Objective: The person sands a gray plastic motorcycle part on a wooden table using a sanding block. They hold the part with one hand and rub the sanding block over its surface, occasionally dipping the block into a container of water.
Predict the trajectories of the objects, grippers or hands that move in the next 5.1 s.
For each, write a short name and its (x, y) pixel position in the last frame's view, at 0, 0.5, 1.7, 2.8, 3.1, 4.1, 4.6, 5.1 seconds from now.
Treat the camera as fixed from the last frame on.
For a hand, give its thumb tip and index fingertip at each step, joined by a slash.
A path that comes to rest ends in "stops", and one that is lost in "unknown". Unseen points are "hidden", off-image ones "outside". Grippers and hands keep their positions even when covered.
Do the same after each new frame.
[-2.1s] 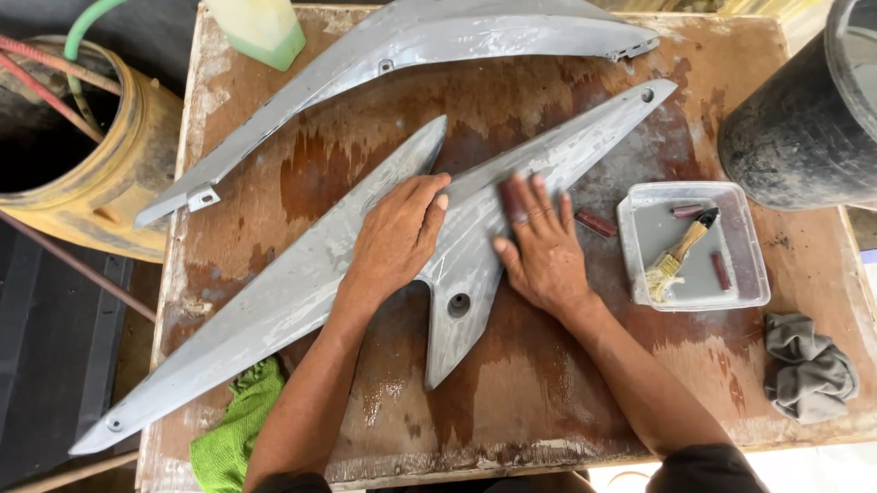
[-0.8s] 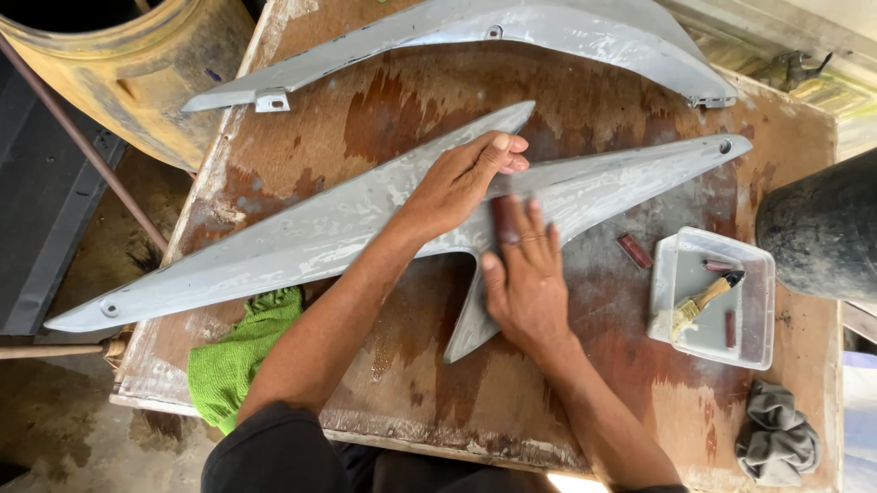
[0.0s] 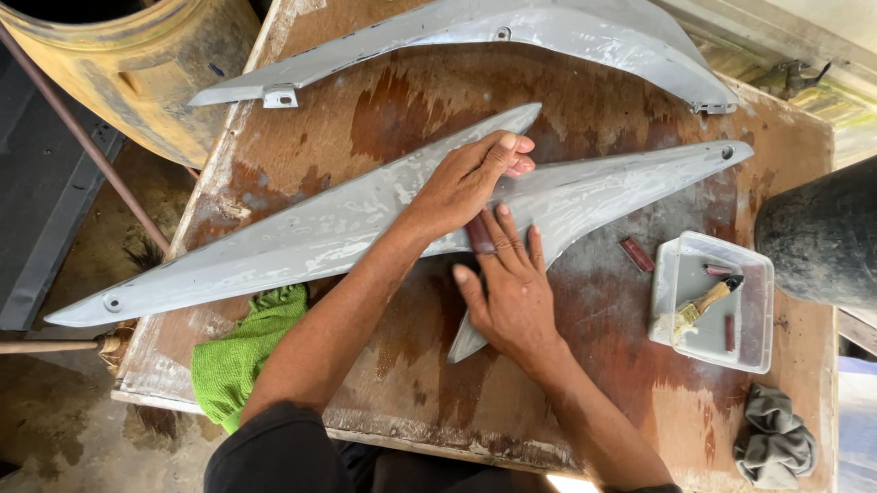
maroon sanding block: (480, 233) (509, 212) (488, 243) (515, 232) (499, 253) (503, 265) (534, 237) (502, 252)
right hand: (456, 270)/(469, 217) (488, 247)/(504, 201) (465, 288)/(481, 228) (494, 276)/(504, 220) (481, 296)/(490, 236) (488, 307)/(495, 245) (513, 276)/(529, 220) (481, 299)/(491, 235)

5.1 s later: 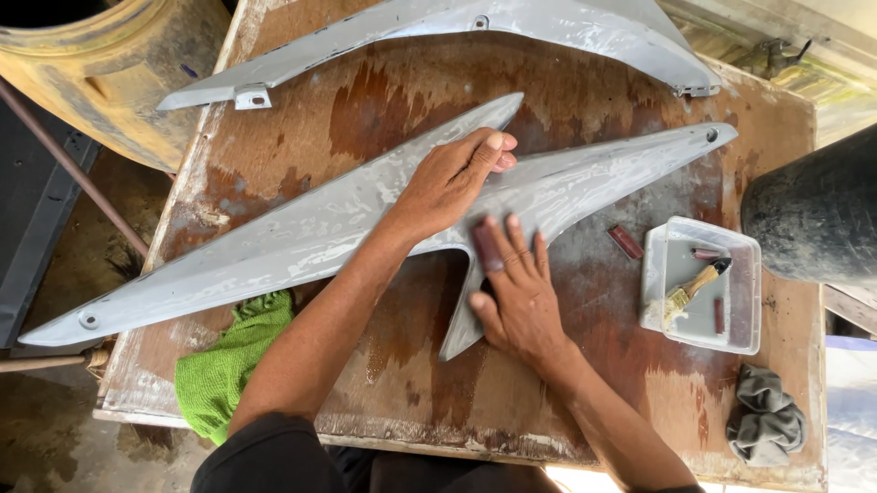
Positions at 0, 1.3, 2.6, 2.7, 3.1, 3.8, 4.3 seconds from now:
gray forked plastic motorcycle panel: (436, 212) (436, 214) (444, 211) (441, 208) (416, 196) (411, 178) (411, 178)
maroon sanding block: (488, 246) (542, 196) (608, 211) (603, 212) (589, 219) hidden hidden
left hand: (494, 140)/(511, 151) (493, 141)/(511, 156) (540, 222)/(550, 178) (538, 212)/(553, 178) (517, 194)/(537, 178) (639, 289)/(638, 260) (671, 266)/(654, 266)
right hand: (468, 295)/(477, 229) (525, 232)/(539, 184) (572, 241)/(602, 203) (571, 243)/(597, 204) (564, 259)/(576, 243) (668, 274)/(665, 267) (656, 270)/(660, 273)

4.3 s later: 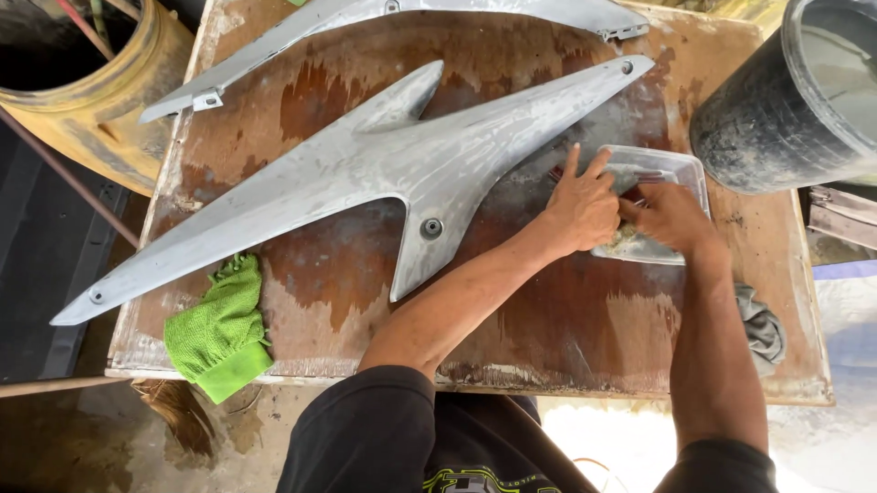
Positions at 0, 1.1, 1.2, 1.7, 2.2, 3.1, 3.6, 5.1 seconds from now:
gray forked plastic motorcycle panel: (380, 166) (397, 186) (399, 189) (399, 184) (402, 184) (395, 180) (394, 183) (399, 186)
maroon sanding block: hidden (481, 160) (458, 177) (450, 181) (488, 148) (431, 166) (421, 167) (445, 136)
left hand: (622, 197)/(611, 203) (422, 142)/(425, 123) (424, 143)/(425, 126) (424, 141)/(428, 129) (420, 141)/(428, 133) (383, 98)/(416, 118) (369, 91)/(410, 111) (421, 135)/(427, 115)
right hand: (619, 208)/(627, 213) (467, 187)/(474, 141) (442, 214)/(447, 161) (437, 214)/(438, 165) (473, 176)/(486, 135) (417, 195)/(423, 147) (408, 197)/(411, 152) (429, 164)/(437, 140)

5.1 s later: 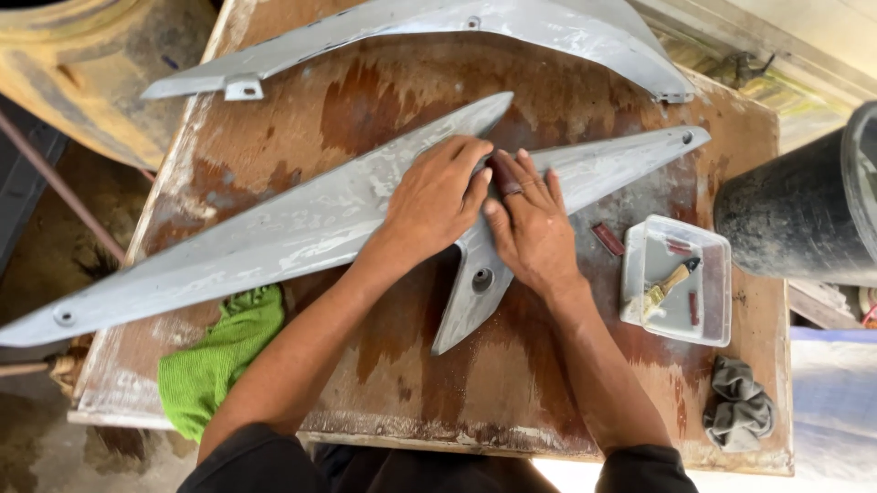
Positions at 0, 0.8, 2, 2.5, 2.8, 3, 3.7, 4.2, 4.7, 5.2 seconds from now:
gray forked plastic motorcycle panel: (429, 210) (450, 208) (455, 209) (456, 208) (455, 209) (456, 210) (457, 208) (440, 199) (431, 197) (429, 199)
maroon sanding block: (504, 174) (611, 146) (671, 143) (649, 146) (604, 159) (582, 167) (505, 183) (487, 173) (482, 170) (475, 170)
left hand: (483, 173)/(491, 149) (500, 203)/(510, 176) (502, 204)/(511, 176) (503, 201)/(509, 174) (500, 201)/(502, 174) (488, 189)/(504, 169) (449, 120)/(467, 121) (404, 99)/(428, 96) stops
right hand: (484, 204)/(491, 175) (591, 162)/(603, 146) (649, 155)/(663, 141) (623, 158)/(633, 145) (577, 175)/(596, 148) (561, 183)/(570, 161) (488, 200)/(489, 181) (468, 192)/(476, 177) (464, 192)/(474, 178) (451, 193)/(470, 161)

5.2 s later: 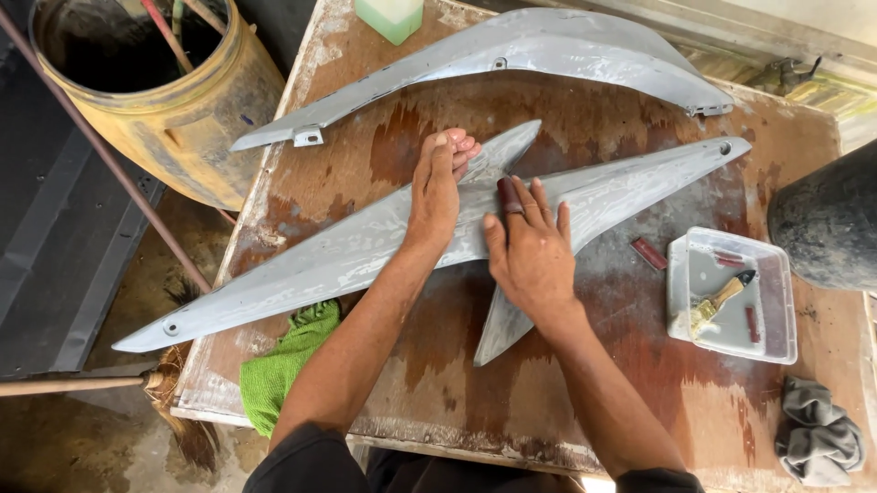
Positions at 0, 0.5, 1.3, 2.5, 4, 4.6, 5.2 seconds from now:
gray forked plastic motorcycle panel: (469, 225) (468, 227) (467, 227) (466, 227) (486, 224) stops
maroon sanding block: (508, 196) (494, 202) (503, 210) (525, 196) (583, 184) (573, 208) (557, 217)
left hand: (442, 139)/(464, 135) (444, 141)/(466, 137) (443, 141)/(468, 140) (444, 142)/(469, 143) (532, 219)/(536, 186) (524, 210)/(535, 186) (537, 230)/(539, 185)
right hand: (487, 217)/(504, 188) (477, 226)/(487, 194) (491, 224)/(496, 223) (518, 209)/(516, 222) (572, 200)/(572, 182) (556, 231)/(567, 192) (534, 251)/(551, 201)

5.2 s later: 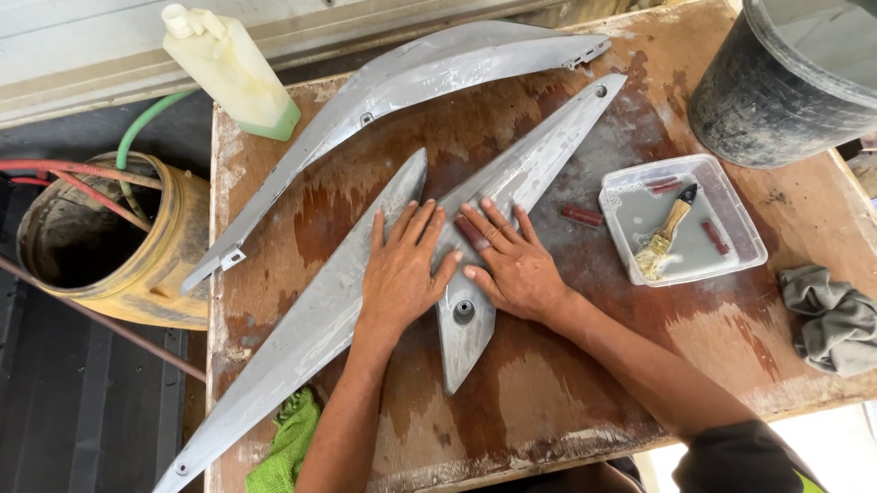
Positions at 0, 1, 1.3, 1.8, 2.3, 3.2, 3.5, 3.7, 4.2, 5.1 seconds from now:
gray forked plastic motorcycle panel: (406, 266) (409, 271) (408, 266) (375, 288) (369, 289) (361, 289) (367, 287) (366, 291) (348, 263) (375, 276)
maroon sanding block: (471, 231) (530, 190) (584, 179) (629, 193) (619, 186) (551, 181) (555, 181) (553, 183) (527, 182) (515, 182)
left hand: (456, 253)/(441, 212) (489, 254)/(457, 205) (508, 243)/(471, 177) (485, 278)/(460, 202) (494, 255)/(465, 201) (461, 239)/(446, 207) (373, 230)/(351, 223) (374, 226)/(349, 225) (386, 200)/(348, 169) (413, 250)/(393, 219)
right hand: (465, 272)/(459, 220) (518, 216)/(524, 203) (566, 193)/(571, 203) (621, 222)/(631, 212) (611, 205)/(611, 200) (533, 206)/(543, 187) (535, 206)/(544, 190) (533, 209)/(544, 192) (506, 216)/(518, 189) (508, 195)/(500, 180)

